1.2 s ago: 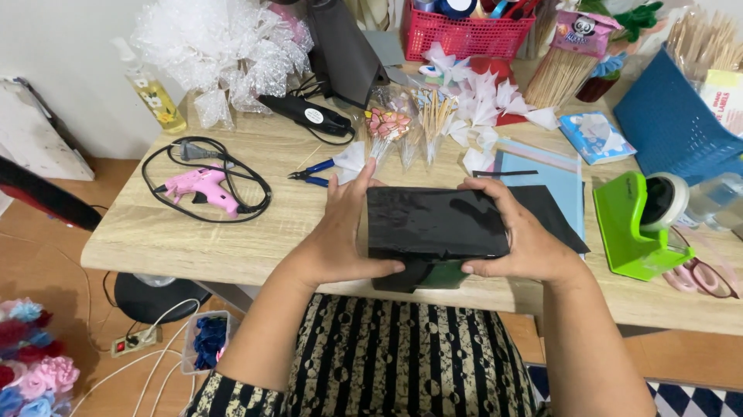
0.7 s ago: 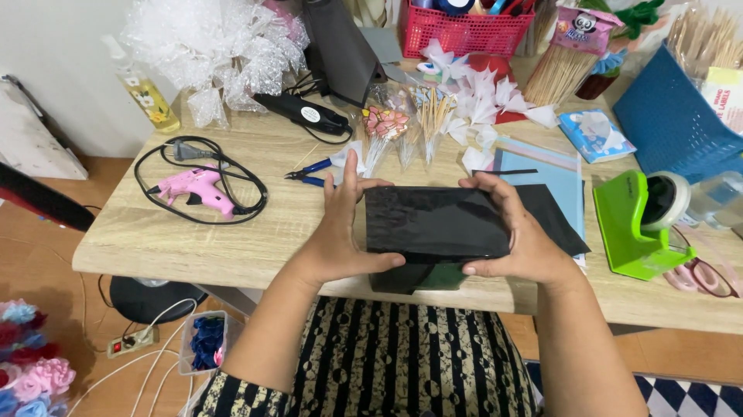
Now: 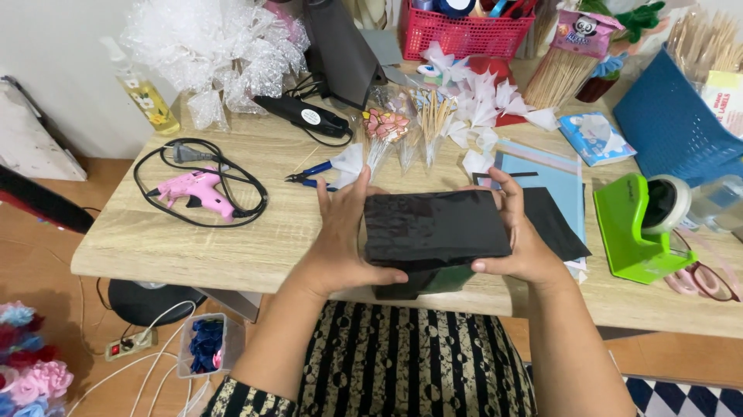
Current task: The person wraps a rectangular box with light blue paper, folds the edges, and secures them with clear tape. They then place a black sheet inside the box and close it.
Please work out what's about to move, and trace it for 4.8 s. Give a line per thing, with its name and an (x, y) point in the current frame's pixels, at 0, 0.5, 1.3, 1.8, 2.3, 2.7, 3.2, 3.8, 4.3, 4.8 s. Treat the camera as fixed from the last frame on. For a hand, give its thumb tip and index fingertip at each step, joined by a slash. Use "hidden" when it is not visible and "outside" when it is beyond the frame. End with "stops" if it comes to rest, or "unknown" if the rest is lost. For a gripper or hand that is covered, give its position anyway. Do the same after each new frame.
box wrapped in black and light blue paper: (437, 234) (425, 232) (420, 228) (420, 227) (422, 229) stops
piece of clear tape: hidden hidden hidden (674, 267) (584, 253) (492, 223) (467, 223) hidden hidden hidden
piece of clear tape: hidden hidden hidden hidden hidden hidden hidden hidden (674, 241) (654, 270)
left hand: (408, 284)/(363, 169) (435, 280)/(351, 232) (433, 281)/(357, 245) (431, 284)/(355, 246) (448, 265)/(360, 244) (448, 275)/(359, 243) (443, 273)/(358, 242) (435, 280)/(360, 243) (438, 281)/(361, 241) (447, 280)/(368, 239)
right hand: (468, 272)/(491, 171) (509, 242)/(578, 178) (677, 247)/(679, 259) (680, 269)/(681, 276) (589, 257)/(587, 259) (494, 234)/(528, 189) (464, 229)/(491, 211) (679, 247)/(670, 263) (689, 243)/(687, 254) (650, 271)/(654, 284)

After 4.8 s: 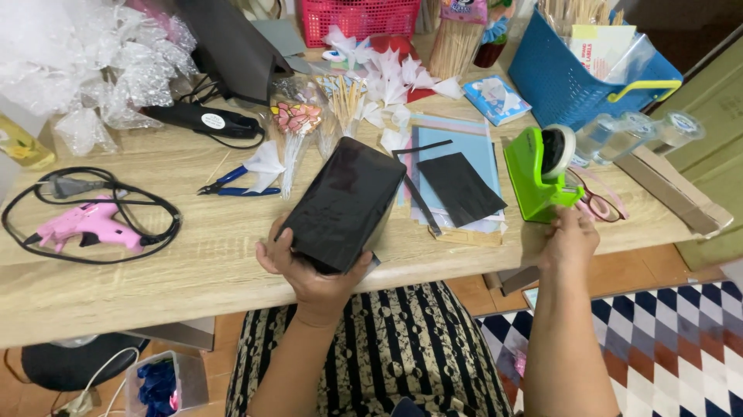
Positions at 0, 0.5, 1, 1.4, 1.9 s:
box wrapped in black and light blue paper: (345, 206) (348, 203) (350, 205) (354, 211) (345, 231)
piece of clear tape: (562, 204) (377, 256) (377, 253) (483, 215) (404, 243)
left hand: (375, 253)/(285, 229) (374, 260)/(294, 224) (380, 263)/(292, 228) (372, 277)/(392, 296) (327, 312)/(366, 318)
right hand: (559, 206)/(565, 216) (388, 254)/(408, 201) (381, 246)/(408, 225) (486, 207)/(515, 198) (410, 246)/(407, 237)

